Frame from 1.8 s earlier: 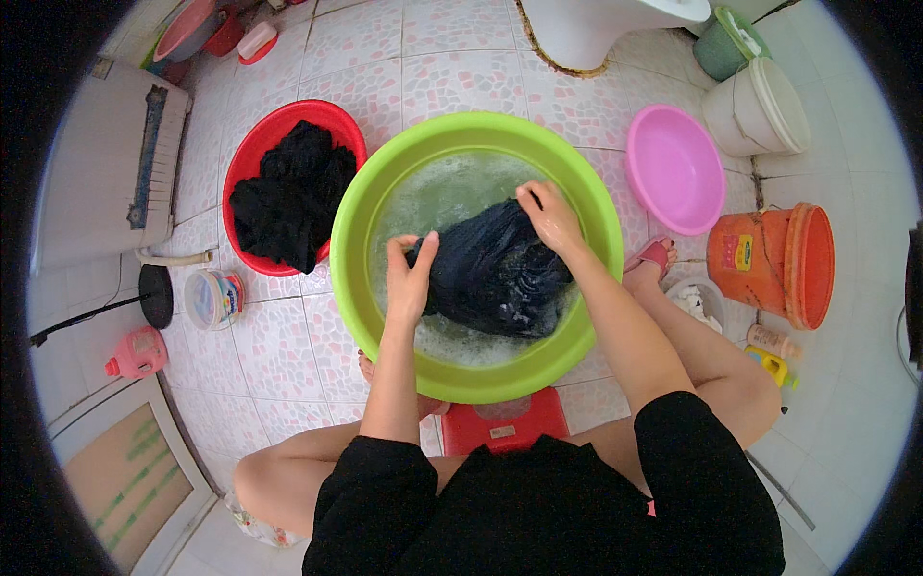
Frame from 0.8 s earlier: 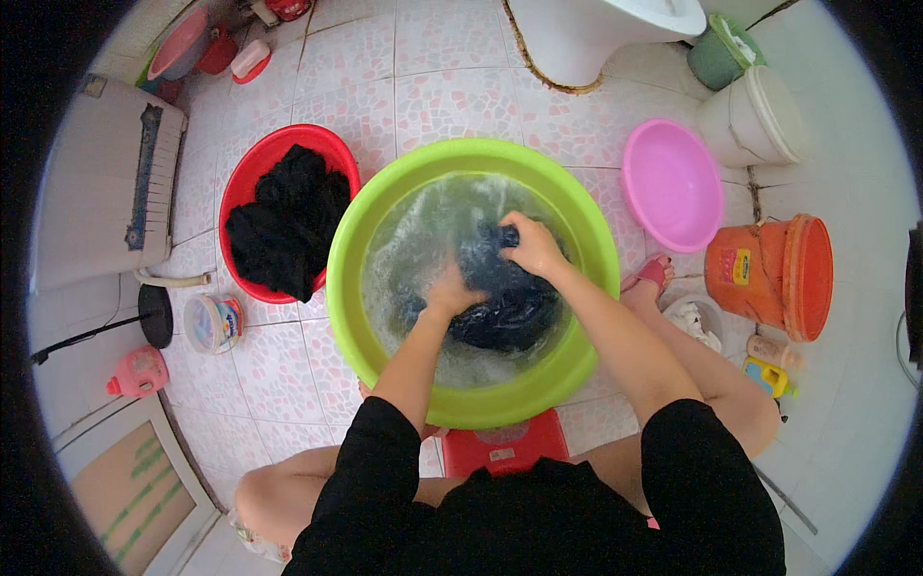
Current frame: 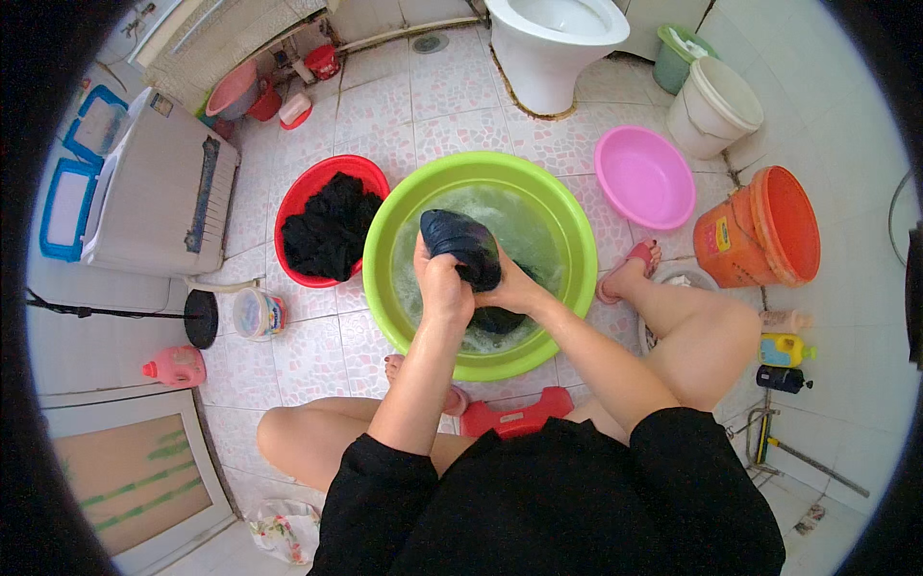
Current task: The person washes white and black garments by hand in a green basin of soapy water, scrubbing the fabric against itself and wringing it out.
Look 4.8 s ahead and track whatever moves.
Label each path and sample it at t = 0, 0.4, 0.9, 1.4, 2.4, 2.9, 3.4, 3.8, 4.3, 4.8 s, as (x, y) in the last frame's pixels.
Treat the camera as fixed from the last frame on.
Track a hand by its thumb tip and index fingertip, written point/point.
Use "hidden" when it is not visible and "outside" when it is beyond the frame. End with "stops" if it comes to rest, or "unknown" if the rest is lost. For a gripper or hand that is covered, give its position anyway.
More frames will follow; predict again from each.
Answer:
dark blue denim shorts: (469, 259) (478, 251) (466, 273) (447, 276) (454, 275) (467, 276) (464, 259) (477, 263) (478, 276) (470, 262)
left hand: (460, 256)/(452, 221) (435, 198)/(433, 204) (453, 208)/(466, 205) (459, 190)/(457, 204) (458, 221)/(423, 213) (450, 268)/(442, 261) (449, 273)/(438, 232) (432, 279)/(426, 252) (414, 241)/(392, 221) (526, 352)/(536, 353)
right hand: (464, 306)/(466, 239) (479, 266)/(460, 262) (470, 260)/(441, 263) (414, 251)/(421, 265) (431, 278)/(444, 263) (485, 269)/(476, 256) (497, 256)/(491, 230) (498, 223)/(497, 206) (541, 282)/(524, 247) (529, 262)/(524, 253)

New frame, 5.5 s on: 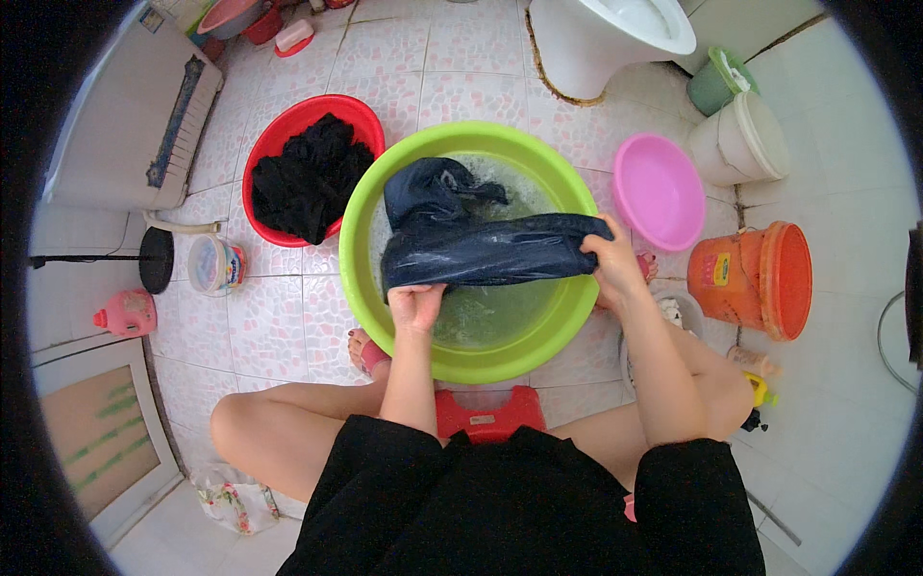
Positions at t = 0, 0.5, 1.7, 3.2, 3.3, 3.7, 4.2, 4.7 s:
dark blue denim shorts: (461, 238) (422, 259) (434, 246) (430, 233) (438, 230) (448, 238) (427, 252) (430, 256)
left hand: (412, 284)/(411, 251) (429, 291)/(408, 285) (455, 263)/(468, 265) (437, 250)/(465, 256) (439, 248)/(467, 256) (464, 257)/(482, 262) (431, 291)/(411, 282) (440, 310)/(421, 307)
right hand: (574, 244)/(575, 224) (486, 310)/(481, 277) (489, 251)/(500, 254) (454, 284)/(462, 272) (447, 296)/(455, 284) (489, 245)/(499, 253) (483, 291)/(504, 265) (488, 319)/(493, 294)

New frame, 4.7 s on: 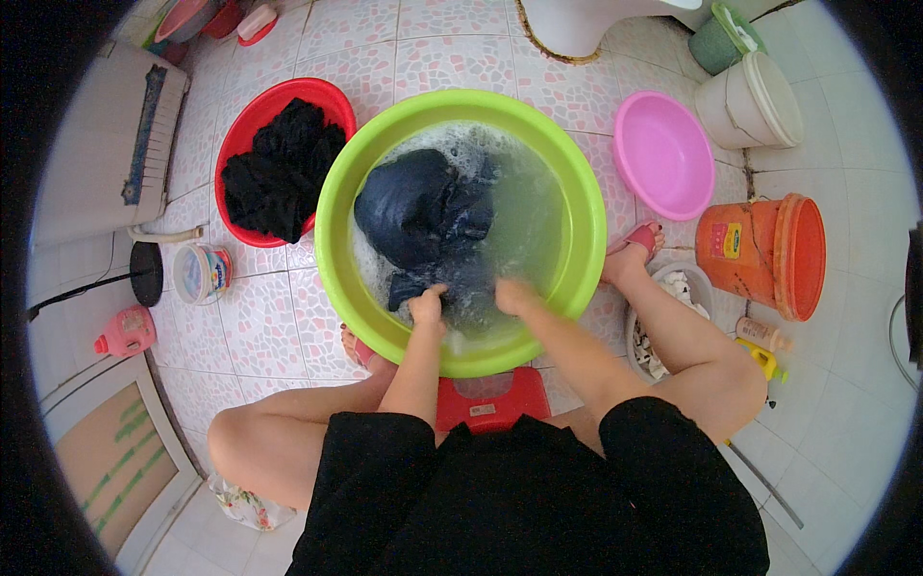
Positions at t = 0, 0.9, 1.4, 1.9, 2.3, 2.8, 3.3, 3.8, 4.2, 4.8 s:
dark blue denim shorts: (430, 230) (451, 227) (429, 228) (427, 235) (451, 221) (451, 211) (441, 191) (438, 189) (456, 201) (477, 229)
left hand: (443, 288)/(423, 285) (453, 249)/(488, 231) (436, 225)/(487, 220) (448, 226)/(483, 233) (423, 256)/(444, 254) (435, 289)/(438, 274) (401, 244)/(405, 198) (403, 270)/(396, 237) (438, 296)/(433, 274) (463, 271)/(438, 267)
right hand: (494, 294)/(498, 267) (535, 237)/(524, 199) (454, 282)/(476, 263) (471, 255)/(485, 255) (537, 135)/(541, 158) (518, 241)/(514, 233) (495, 255)/(482, 234) (481, 223)/(477, 200) (505, 282)/(491, 258) (518, 248)/(513, 257)

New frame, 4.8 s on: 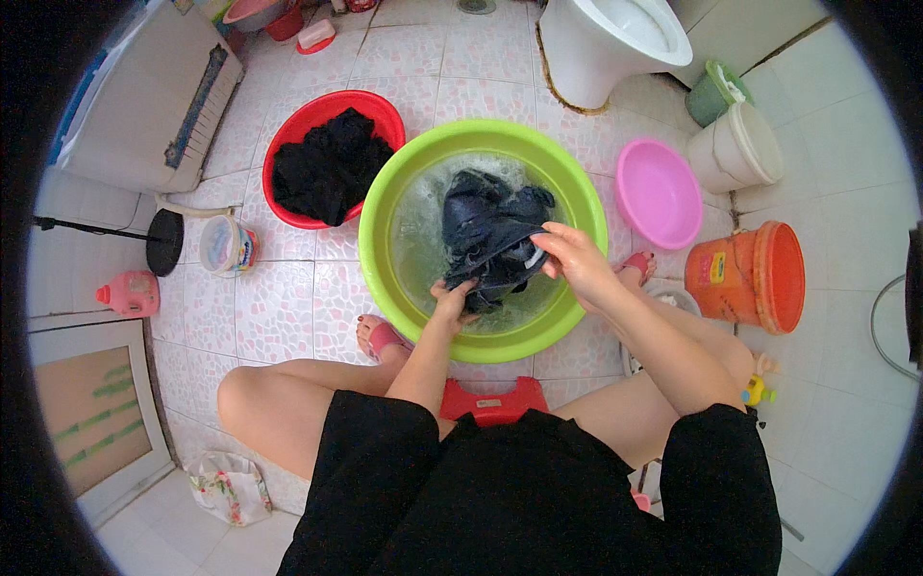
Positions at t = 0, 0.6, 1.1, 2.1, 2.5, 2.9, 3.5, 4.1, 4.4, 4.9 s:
dark blue denim shorts: (493, 238) (500, 246) (481, 260) (487, 250) (486, 246) (559, 225) (486, 247) (472, 267) (470, 275) (470, 250)
left hand: (473, 283)/(448, 281) (424, 265)/(430, 240) (415, 275)/(409, 263) (427, 272)/(415, 273) (403, 250)/(380, 214) (357, 169)/(351, 119) (387, 227)/(383, 237) (470, 277)/(448, 244) (454, 281)/(451, 253) (427, 236)/(412, 239)
right hand: (535, 238)/(531, 247) (596, 227)/(581, 229) (545, 279)/(547, 251) (560, 237)/(548, 239) (567, 204)/(565, 206) (768, 125)/(726, 131) (573, 203)/(557, 213) (497, 274)/(509, 262) (497, 278)/(502, 281) (543, 226)/(542, 233)

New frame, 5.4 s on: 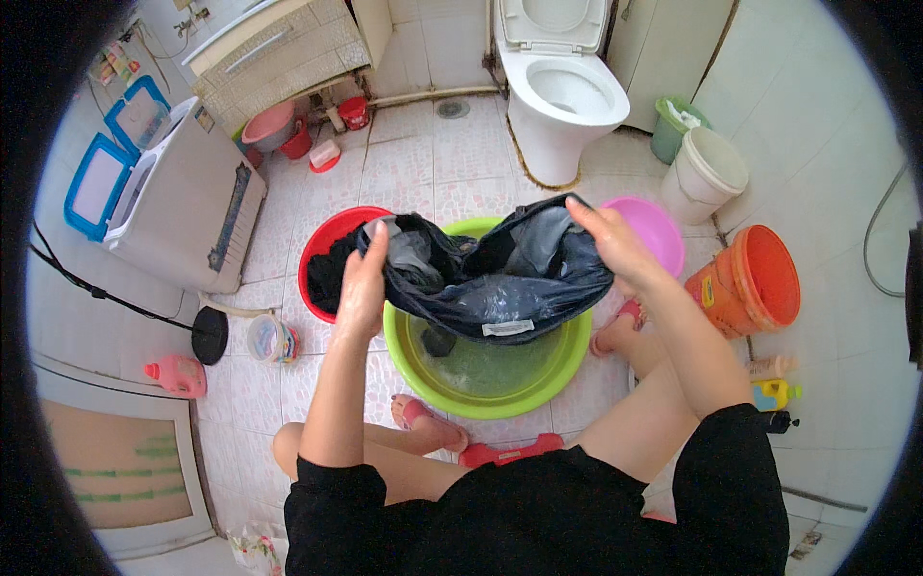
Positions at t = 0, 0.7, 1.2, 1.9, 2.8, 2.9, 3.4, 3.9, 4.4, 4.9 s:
dark blue denim shorts: (487, 276) (490, 301) (492, 343) (495, 360) (486, 221) (483, 202) (484, 285) (492, 346) (493, 363) (494, 341)
left hand: (381, 224)/(405, 237) (405, 279)/(405, 283) (491, 362)/(488, 329) (479, 351)/(482, 340) (338, 176)/(378, 175) (305, 153)/(348, 147) (365, 257)/(388, 255) (478, 385)/(460, 371) (475, 335)/(482, 307) (461, 302)/(478, 308)
right hand: (575, 201)/(555, 229) (571, 241)/(553, 263) (511, 349)/(515, 326) (519, 331)/(526, 330) (613, 117)/(581, 145) (632, 91)/(595, 119) (582, 239)/(573, 240) (528, 358)/(544, 361) (524, 352)/(523, 312) (503, 325)/(508, 288)

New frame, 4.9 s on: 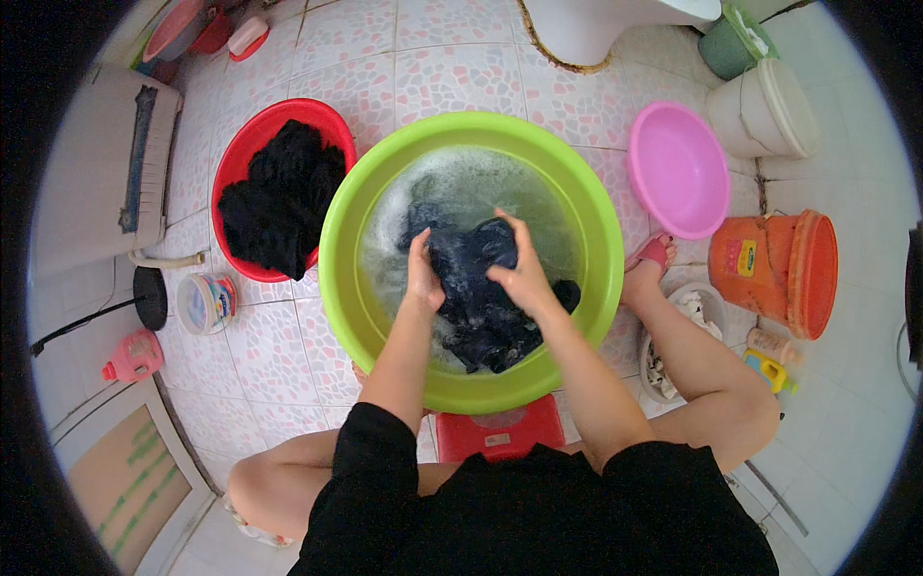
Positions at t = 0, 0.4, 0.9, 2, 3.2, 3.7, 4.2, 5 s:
left hand: (429, 229)/(454, 232) (441, 248)/(459, 243) (418, 259)/(412, 266) (420, 233)/(452, 231) (430, 272)/(417, 264) (460, 290)/(429, 263) (416, 226)/(457, 227) (429, 230)/(474, 235)
right hand: (490, 271)/(499, 216) (433, 308)/(448, 299) (523, 224)/(543, 217) (463, 287)/(474, 243) (517, 237)/(530, 203) (500, 282)/(506, 252) (470, 309)/(469, 282) (436, 304)/(481, 260)

